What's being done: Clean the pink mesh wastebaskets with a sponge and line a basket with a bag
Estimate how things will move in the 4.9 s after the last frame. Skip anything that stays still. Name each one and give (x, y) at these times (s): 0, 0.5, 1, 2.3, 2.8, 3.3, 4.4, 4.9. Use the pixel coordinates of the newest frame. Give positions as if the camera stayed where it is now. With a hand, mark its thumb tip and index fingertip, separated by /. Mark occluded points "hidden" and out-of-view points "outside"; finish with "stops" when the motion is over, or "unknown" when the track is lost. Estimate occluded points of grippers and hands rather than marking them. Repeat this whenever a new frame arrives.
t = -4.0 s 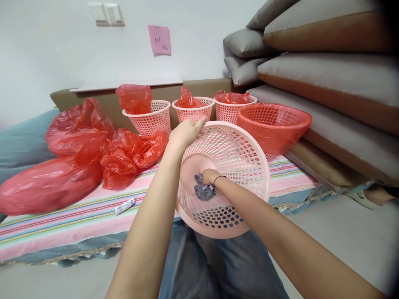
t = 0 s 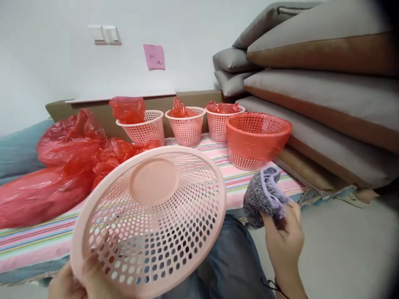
pink mesh wastebasket: hidden hidden (176, 216) (180, 206) (183, 202) (186, 192) (180, 200) (178, 210)
gray sponge cloth with purple trim: (264, 196) (267, 195) (275, 192) (209, 164) (184, 149) (180, 148) (190, 155) (225, 202)
right hand: (261, 209)/(266, 203) (264, 205)/(268, 190) (267, 197)/(274, 190) (209, 162)/(209, 147) (183, 149)/(174, 136) (183, 150)/(176, 135) (183, 152)/(187, 144) (222, 190)/(236, 182)

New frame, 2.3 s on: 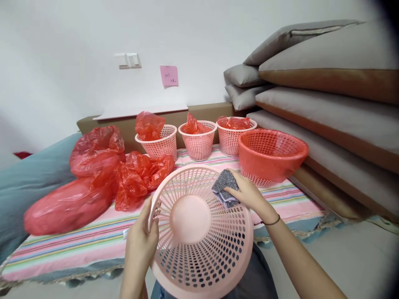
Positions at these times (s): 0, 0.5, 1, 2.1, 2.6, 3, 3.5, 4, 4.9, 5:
pink mesh wastebasket: (199, 230) (202, 226) (204, 215) (199, 224) (198, 235) (213, 252) (215, 242) (198, 228) (216, 225) (214, 221)
gray sponge cloth with purple trim: (225, 188) (201, 172) (197, 168) (206, 175) (242, 229) (246, 223) (223, 193) (235, 228) (219, 181) (226, 179)
left hand: (156, 217)/(151, 198) (163, 198)/(166, 178) (162, 193)/(166, 177) (156, 209)/(155, 193) (155, 221)/(143, 211) (170, 230)/(165, 205) (195, 202)/(198, 187) (168, 200)/(166, 192) (189, 189)/(190, 191) (187, 185)/(187, 190)
right hand: (226, 186)/(224, 170) (200, 172)/(193, 159) (199, 170)/(193, 156) (200, 173)/(203, 165) (239, 216)/(252, 207) (247, 222)/(237, 200) (225, 197)/(219, 179) (236, 221)/(247, 210) (218, 186)/(213, 166) (224, 182)/(225, 162)

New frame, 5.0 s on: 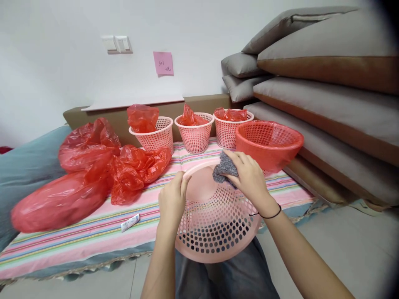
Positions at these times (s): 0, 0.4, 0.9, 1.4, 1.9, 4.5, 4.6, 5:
pink mesh wastebasket: (214, 209) (207, 203) (199, 202) (206, 209) (211, 214) (208, 215) stops
gray sponge cloth with purple trim: (224, 169) (242, 195) (237, 211) (248, 196) (224, 165) hidden (272, 239) (223, 218)
left hand: (186, 176)/(186, 181) (171, 177)/(173, 182) (157, 187)/(161, 192) (166, 192)/(161, 177) (170, 196)/(165, 179) (198, 236)/(185, 218) (198, 238)/(188, 222) (196, 239)/(187, 225)
right hand: (223, 171)/(224, 152) (241, 189)/(255, 178) (239, 203)/(250, 193) (249, 184)/(249, 174) (218, 162)/(215, 147) unknown

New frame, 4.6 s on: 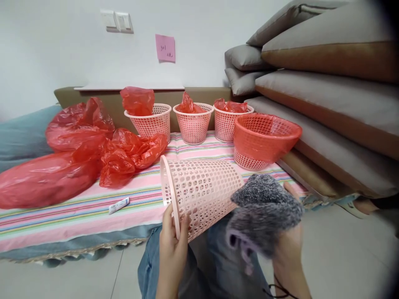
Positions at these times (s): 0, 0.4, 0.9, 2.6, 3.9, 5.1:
gray sponge cloth with purple trim: (263, 214) (214, 193) (213, 186) (217, 231) (210, 233) (211, 238)
left hand: (186, 214)/(177, 201) (184, 215)/(176, 204) (185, 216)/(175, 201) (189, 229)/(192, 207) (205, 230)/(196, 210) (204, 231)/(203, 226)
right hand: (259, 214)/(274, 188) (215, 200)/(216, 179) (207, 212)/(207, 188) (216, 199)/(219, 202) (219, 222)/(227, 216) (214, 241)/(214, 206)

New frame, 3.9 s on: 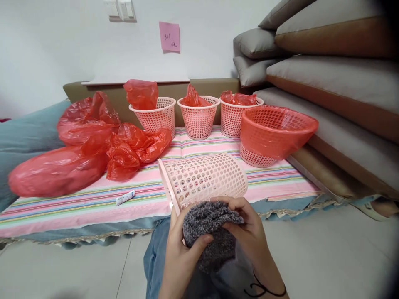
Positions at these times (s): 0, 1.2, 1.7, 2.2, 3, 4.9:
pink mesh wastebasket: (203, 186) (203, 190) (200, 196) (203, 190) (205, 190) hidden
gray sponge cloth with purple trim: (211, 231) (213, 236) (240, 183) (203, 203) (197, 202) (204, 194)
left hand: (206, 227)/(198, 206) (205, 228)/(204, 223) (175, 230)/(183, 196) (200, 217)/(202, 222) (193, 215)/(197, 233) unknown
right hand: (221, 220)/(229, 214) (215, 239)/(216, 203) (248, 200)/(248, 194) (218, 218)/(214, 226) (195, 250)/(204, 202) (207, 222)/(196, 196)

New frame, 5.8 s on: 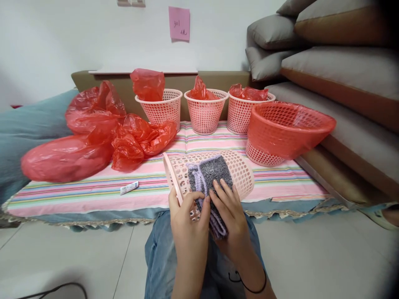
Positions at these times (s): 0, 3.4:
left hand: (204, 198)/(205, 199) (194, 202)/(182, 191)

